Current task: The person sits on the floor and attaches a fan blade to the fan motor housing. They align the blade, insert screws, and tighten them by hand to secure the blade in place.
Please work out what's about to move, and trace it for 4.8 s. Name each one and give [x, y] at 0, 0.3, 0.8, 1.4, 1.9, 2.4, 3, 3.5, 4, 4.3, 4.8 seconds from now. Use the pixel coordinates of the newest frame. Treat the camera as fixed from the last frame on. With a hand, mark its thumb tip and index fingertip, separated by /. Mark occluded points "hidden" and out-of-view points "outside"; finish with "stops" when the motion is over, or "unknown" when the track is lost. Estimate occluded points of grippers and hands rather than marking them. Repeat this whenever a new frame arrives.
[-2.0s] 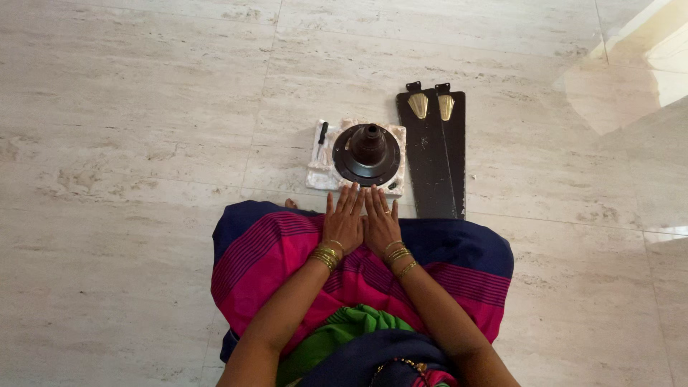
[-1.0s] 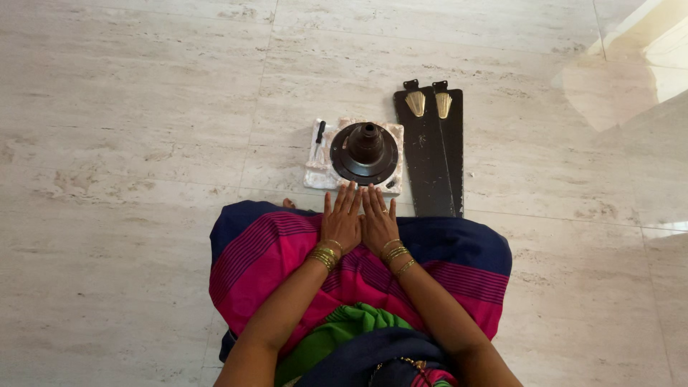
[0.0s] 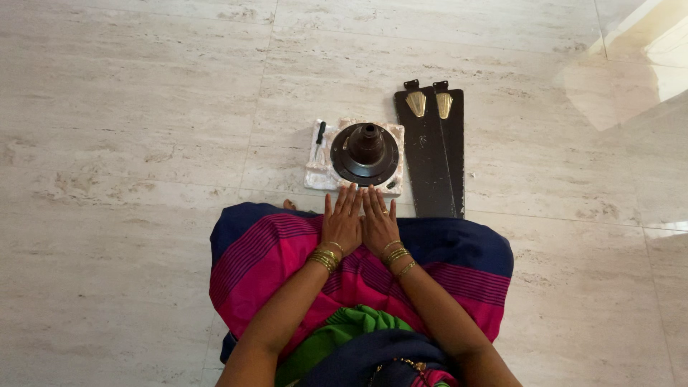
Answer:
black-handled screwdriver: [319, 139] [319, 139] [319, 139] [315, 146] [290, 141] [296, 150] [299, 150] [295, 141] [356, 190] [411, 174] [462, 166]
left hand: [362, 218]/[360, 188] [361, 220]/[359, 200] [309, 157]/[311, 158] [315, 156]/[308, 148] [301, 148]/[293, 152] [314, 152]/[301, 160] [312, 162]/[301, 162] [305, 150]/[291, 143] [352, 205]/[353, 202] [350, 213]/[346, 224] [351, 220]/[348, 216]
right hand: [363, 219]/[366, 191] [365, 219]/[363, 204] [413, 176]/[414, 171] [408, 188]/[413, 188] [400, 175]/[406, 167] [403, 146]/[392, 147] [400, 153]/[392, 148] [415, 152]/[402, 154] [355, 194]/[345, 191] [412, 168]/[403, 174] [450, 167]/[460, 171]

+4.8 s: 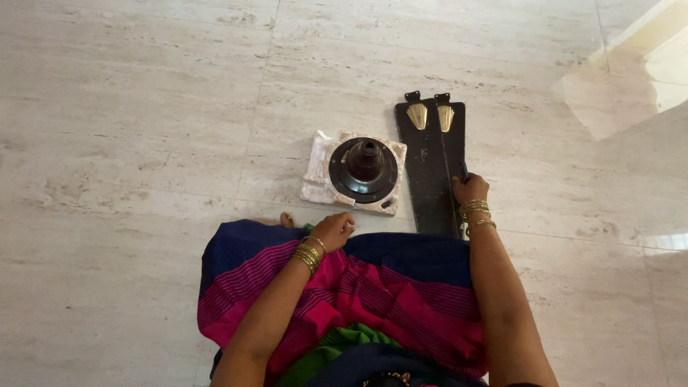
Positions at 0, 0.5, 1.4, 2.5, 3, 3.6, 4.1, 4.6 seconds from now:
black-handled screwdriver: [464, 175] [444, 167] [446, 162] [497, 166] [446, 175] [386, 205] [377, 204] [396, 183]
dark fan blade with gold ornament: [428, 170] [428, 170] [422, 163] [465, 171] [429, 196] [420, 197] [420, 193] [425, 197]
left hand: [353, 228]/[350, 224] [353, 230]/[352, 222] [356, 205]/[348, 216] [361, 202]/[363, 204] [353, 194]/[356, 194] [352, 194]/[356, 193] [323, 182]/[360, 189] [358, 198]/[358, 196]
right hand: [453, 175]/[463, 179] [440, 171]/[454, 163] [439, 161]/[447, 160] [489, 166]/[494, 156] [443, 178]/[443, 166] [386, 205]/[376, 185] [376, 208]/[369, 182] [384, 187]/[390, 164]

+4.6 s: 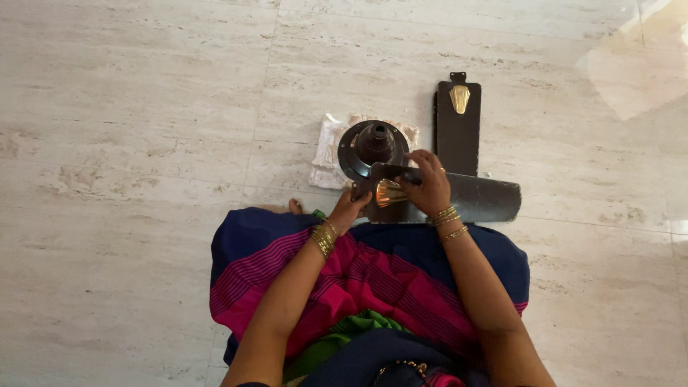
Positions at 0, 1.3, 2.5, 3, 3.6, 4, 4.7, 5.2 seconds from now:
black-handled screwdriver: [411, 178] [433, 176] [461, 155] [458, 158] [457, 160] [457, 162] [421, 172] [423, 171]
dark fan blade with gold ornament: [443, 196] [463, 199] [503, 193] [500, 195] stops
left hand: [370, 193]/[371, 189] [371, 194]/[360, 185] [403, 230]/[405, 208] [414, 215]/[407, 181] [421, 212]/[407, 176] [417, 216]/[407, 175] [388, 188]/[403, 168] [362, 248]/[361, 235]
right hand: [398, 183]/[405, 159] [423, 176]/[433, 174] [451, 157]/[461, 159] [448, 160]/[458, 162] [447, 162]/[457, 165] [447, 163]/[458, 164] [423, 187]/[421, 169] [422, 181]/[420, 166]

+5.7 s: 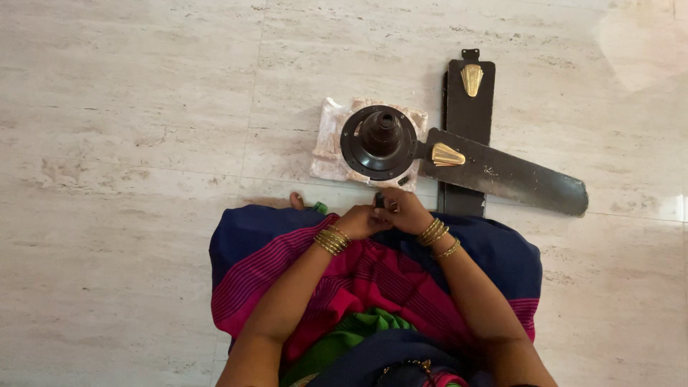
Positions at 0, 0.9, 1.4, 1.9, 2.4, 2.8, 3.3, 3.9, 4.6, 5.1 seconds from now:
black-handled screwdriver: [381, 203] [374, 217] [381, 221] [383, 221] [363, 197] [369, 184] [361, 184] [363, 182] stops
left hand: [387, 223]/[382, 215] [364, 220]/[369, 212] [371, 226]/[373, 217] [371, 225]/[374, 216] [370, 200]/[372, 199] [380, 189]/[383, 185] [371, 189]/[371, 185] [372, 186]/[372, 181] stops
right hand: [377, 210]/[378, 197] [392, 192]/[400, 183] [398, 193]/[394, 191] [398, 183]/[398, 189] [448, 176]/[449, 177] [387, 192]/[386, 184] [399, 189]/[397, 189] [399, 182]/[401, 187] stops

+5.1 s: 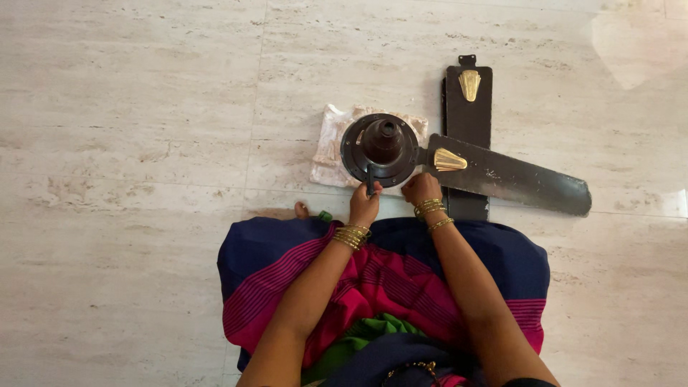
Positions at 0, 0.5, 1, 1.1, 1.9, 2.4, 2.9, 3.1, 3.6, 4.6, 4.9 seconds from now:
right hand: [405, 187]/[406, 190] [405, 188]/[405, 191] [406, 187]/[408, 192] [407, 190]/[408, 190] [399, 152]/[412, 144] [379, 136]/[390, 119] [382, 140]/[396, 123] [382, 140]/[395, 123] [418, 134]/[418, 134] [376, 205]/[374, 203] [383, 198]/[378, 196]

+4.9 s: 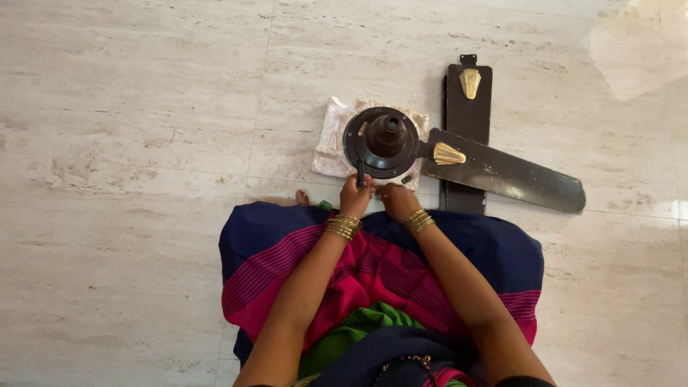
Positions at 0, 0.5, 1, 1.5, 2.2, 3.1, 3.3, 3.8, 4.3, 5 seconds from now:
right hand: [384, 196]/[379, 194] [407, 180]/[409, 182] [404, 179]/[406, 184] [404, 179]/[404, 187] [397, 180]/[404, 184] [607, 193]/[632, 199] [519, 155]/[523, 160] [406, 185]/[405, 188] [391, 206]/[386, 200] [565, 181]/[558, 186]

